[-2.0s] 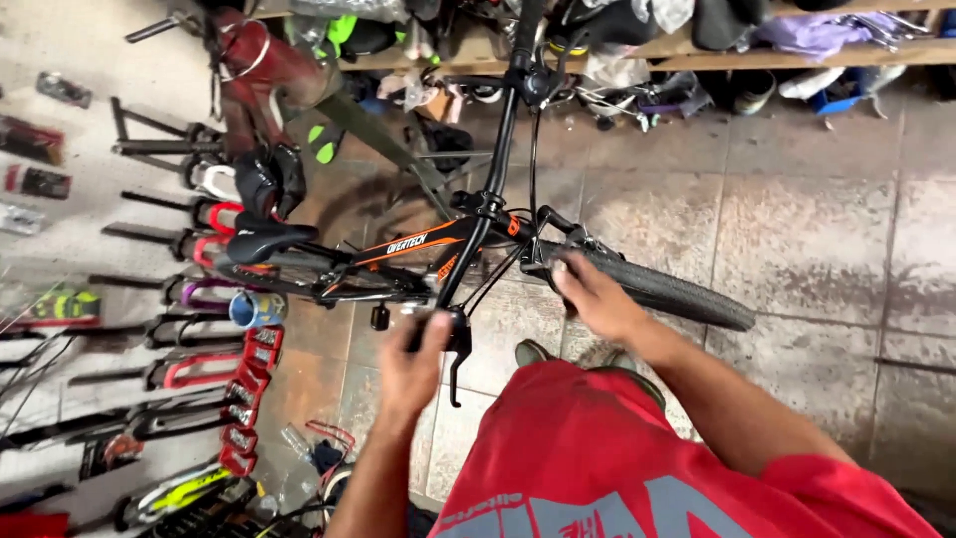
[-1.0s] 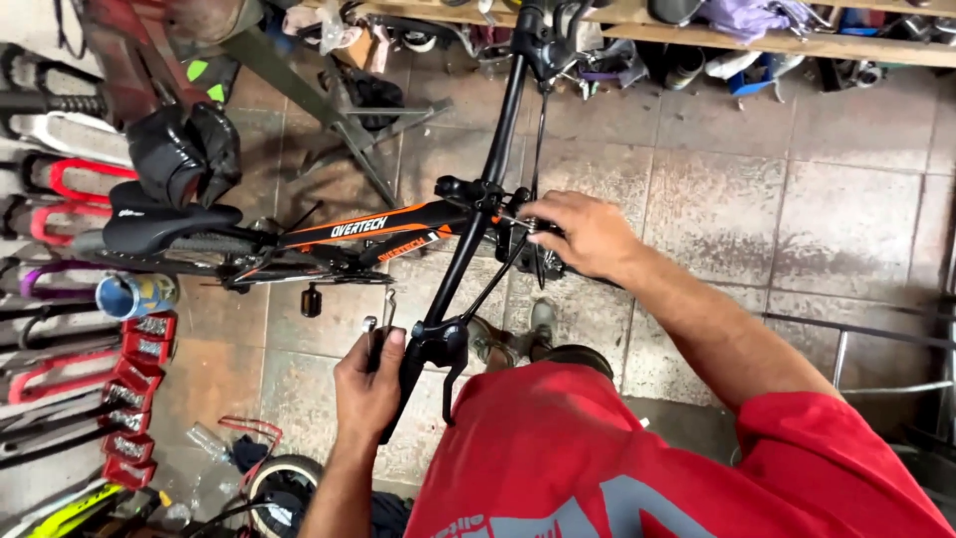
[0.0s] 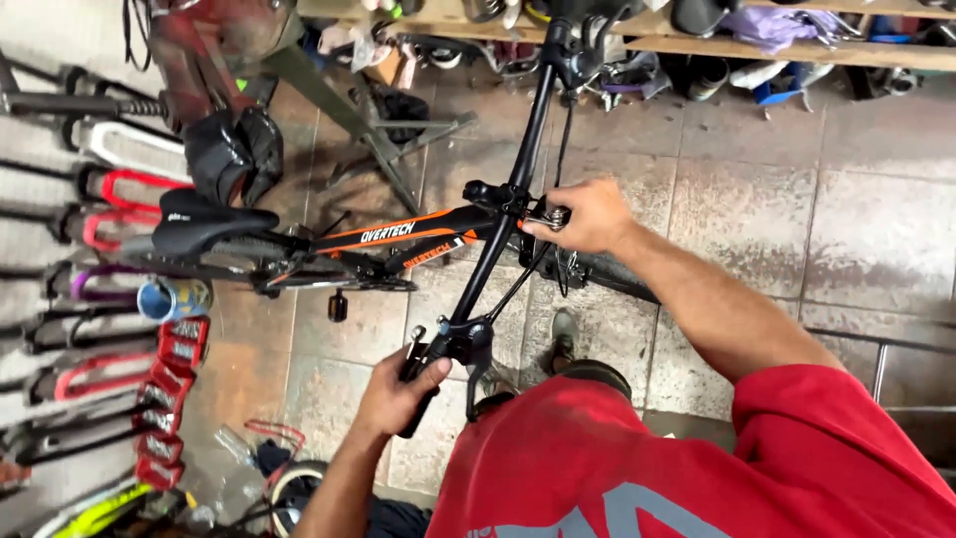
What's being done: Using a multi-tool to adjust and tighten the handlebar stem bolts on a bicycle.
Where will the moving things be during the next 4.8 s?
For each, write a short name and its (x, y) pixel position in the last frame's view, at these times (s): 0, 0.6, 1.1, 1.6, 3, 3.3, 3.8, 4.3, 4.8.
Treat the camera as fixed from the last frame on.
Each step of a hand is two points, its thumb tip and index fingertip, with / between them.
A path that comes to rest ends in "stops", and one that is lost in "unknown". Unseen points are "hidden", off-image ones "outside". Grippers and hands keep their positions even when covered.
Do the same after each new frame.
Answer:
black and orange bicycle: (414, 227) (386, 247) (399, 236) (391, 235) (386, 248) (383, 249) (376, 248) (383, 247) (366, 263)
folding multi-tool: (550, 217) (552, 233) (560, 210) (543, 196) (539, 216) (529, 213) (539, 200) (552, 247) (544, 210)
right hand: (524, 231)/(556, 218) (525, 214)/(541, 248) (545, 202)/(553, 207) (530, 204)/(550, 196) (517, 221)/(548, 217) (520, 222)/(546, 212) (508, 215)/(536, 227) (518, 220)/(533, 219) (563, 227)/(581, 199)

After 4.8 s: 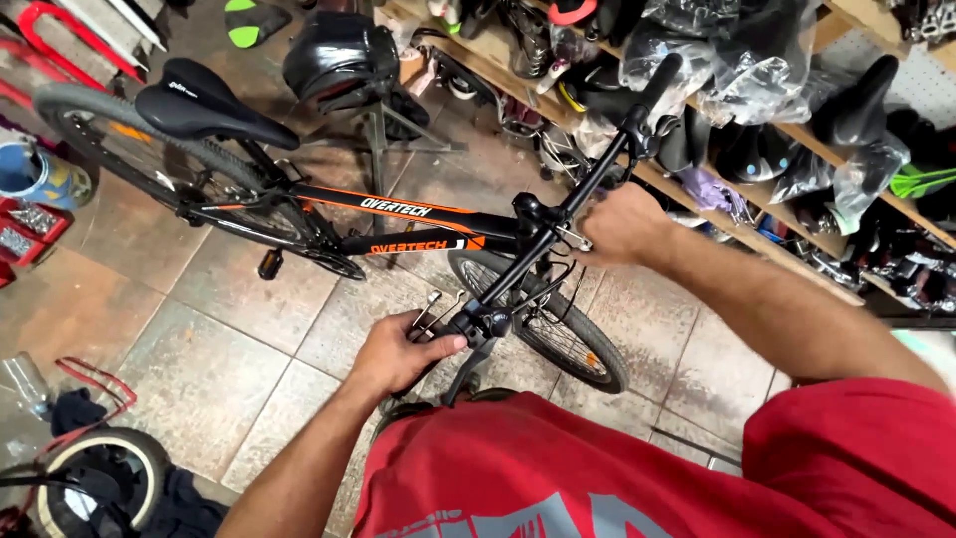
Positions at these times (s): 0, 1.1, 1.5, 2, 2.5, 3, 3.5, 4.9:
folding multi-tool: (577, 239) (586, 241) (586, 240) (581, 237) (580, 240) (601, 235) (558, 442) (615, 516)
bunch of metal wrenches: (429, 317) (428, 312) (428, 313) (427, 312) (428, 314) (430, 318) (400, 312) (614, 444)
left hand: (464, 345)/(442, 338) (460, 344)/(438, 336) (460, 344)/(440, 338) (459, 344)/(438, 337) (462, 344)/(441, 338) (461, 344)/(441, 337) (418, 316)/(420, 324) (624, 465)/(603, 467)
right hand: (589, 258)/(609, 243) (582, 246)/(602, 256) (583, 242)/(603, 251) (574, 238)/(596, 254) (574, 227)/(580, 251) (600, 228)/(601, 251) (573, 410)/(560, 428) (616, 492)/(602, 487)

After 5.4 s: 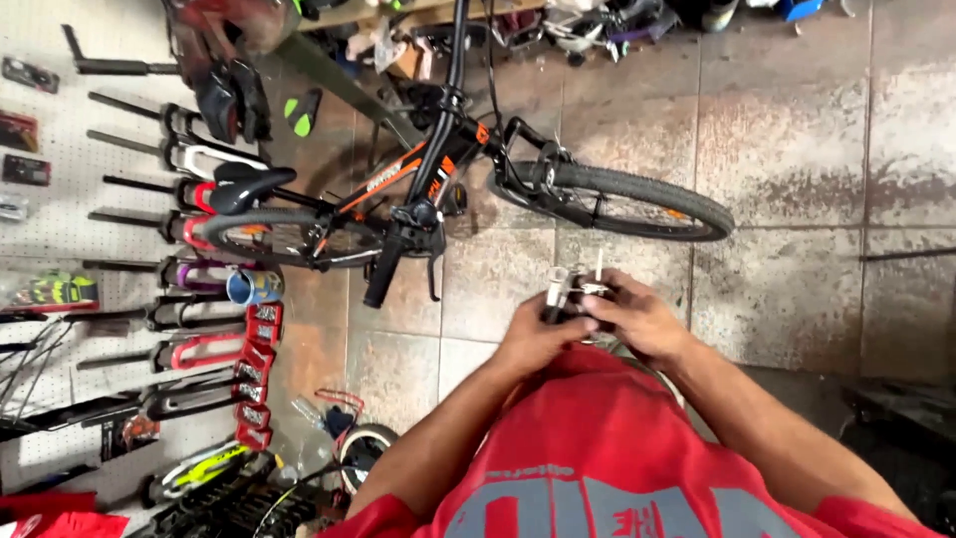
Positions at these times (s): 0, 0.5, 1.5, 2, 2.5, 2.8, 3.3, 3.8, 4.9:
folding multi-tool: (592, 287) (531, 326) (409, 372) (468, 391) (528, 383) (516, 371) (487, 351) (454, 315) (462, 219)
bunch of metal wrenches: (557, 293) (512, 296) (405, 319) (466, 330) (510, 339) (506, 334) (433, 315) (331, 300) (412, 243)
left hand: (602, 326)/(583, 317) (529, 319)/(524, 331) (412, 332)/(427, 344) (468, 343)/(488, 348) (511, 352)/(524, 364) (518, 352)/(522, 361) (441, 326)/(458, 334) (340, 310)/(358, 301) (426, 238)/(445, 252)
right hand: (583, 300)/(582, 283) (538, 325)/(527, 291) (401, 400)/(395, 350) (465, 407)/(463, 382) (536, 359)/(540, 343) (531, 363)/(537, 363) (467, 386)/(476, 347) (436, 330)/(439, 321) (453, 228)/(469, 217)

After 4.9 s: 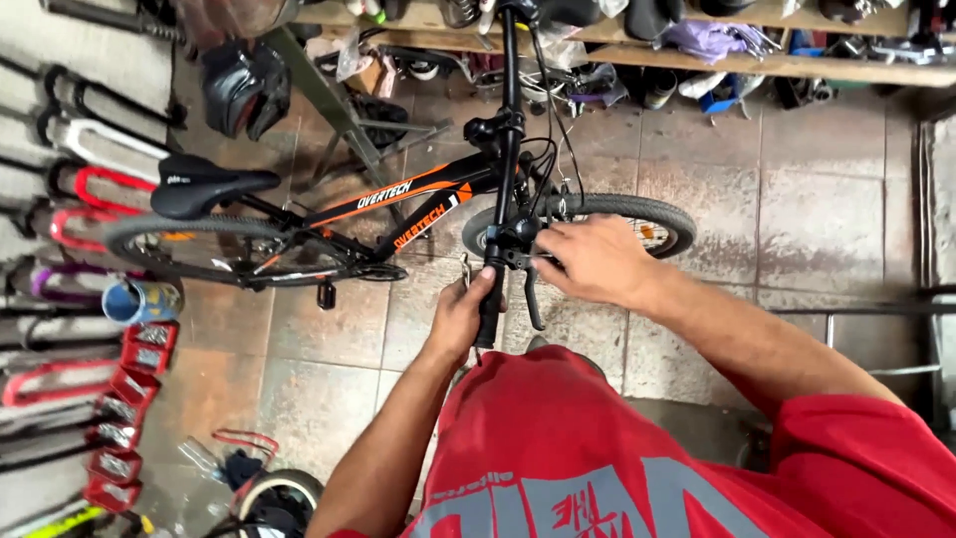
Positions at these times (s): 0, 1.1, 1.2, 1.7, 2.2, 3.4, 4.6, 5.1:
black and orange bicycle: (411, 187) (395, 205) (395, 205) (393, 213) (374, 211) (389, 207) (382, 215) (377, 212)
folding multi-tool: (544, 257) (529, 284) (524, 285) (518, 316) (499, 338) (542, 19) hidden hidden
bunch of metal wrenches: (468, 275) (462, 304) (455, 304) (449, 319) (414, 330) (395, 357) (379, 368) (379, 362)
left hand: (489, 272)/(499, 288) (486, 300)/(492, 315) (479, 300)/(486, 314) (471, 315)/(479, 324) (437, 336)/(440, 353) (424, 351)/(424, 349) (412, 362)/(410, 360) (409, 356)/(408, 354)
right hand: (537, 266)/(547, 255) (509, 313)/(535, 284) (506, 320)/(531, 296) (490, 303)/(512, 328) (485, 301)/(490, 329) (541, 43)/(532, 21) (558, 59)/(571, 59) (565, 81)/(568, 65)

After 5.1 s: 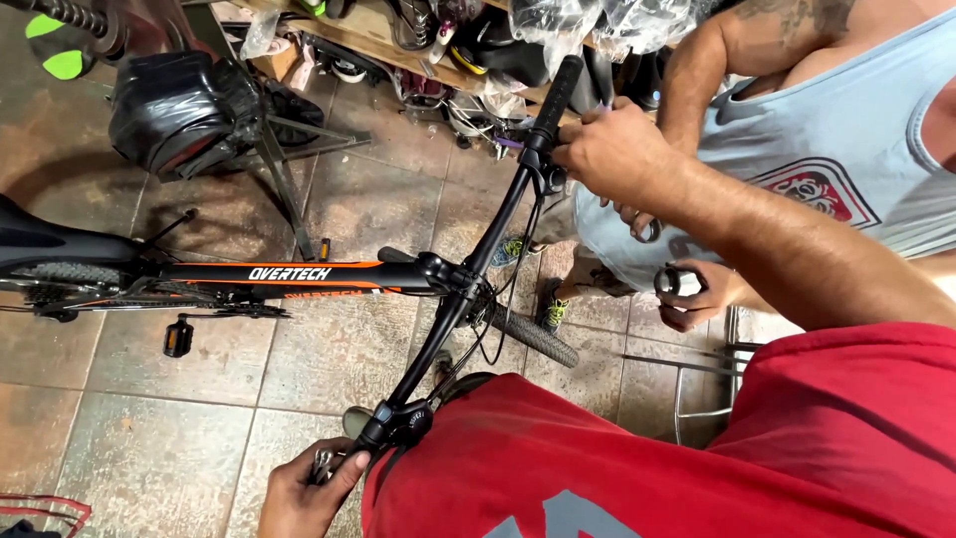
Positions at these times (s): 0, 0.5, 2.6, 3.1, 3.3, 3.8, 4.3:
black and orange bicycle: (329, 273) (321, 273) hidden hidden (284, 217) stops
folding multi-tool: hidden (557, 140) (497, 262) (503, 320) (511, 339) (513, 434) (581, 415)
bunch of metal wrenches: (323, 466) (322, 467) hidden hidden (269, 355) (314, 411) (550, 425)
right hand: (569, 185)/(572, 167) (551, 160)/(570, 144) (497, 259)/(479, 273) (501, 322)/(490, 316) (509, 346)/(502, 329) (501, 435)/(499, 439) (584, 430)/(562, 390)

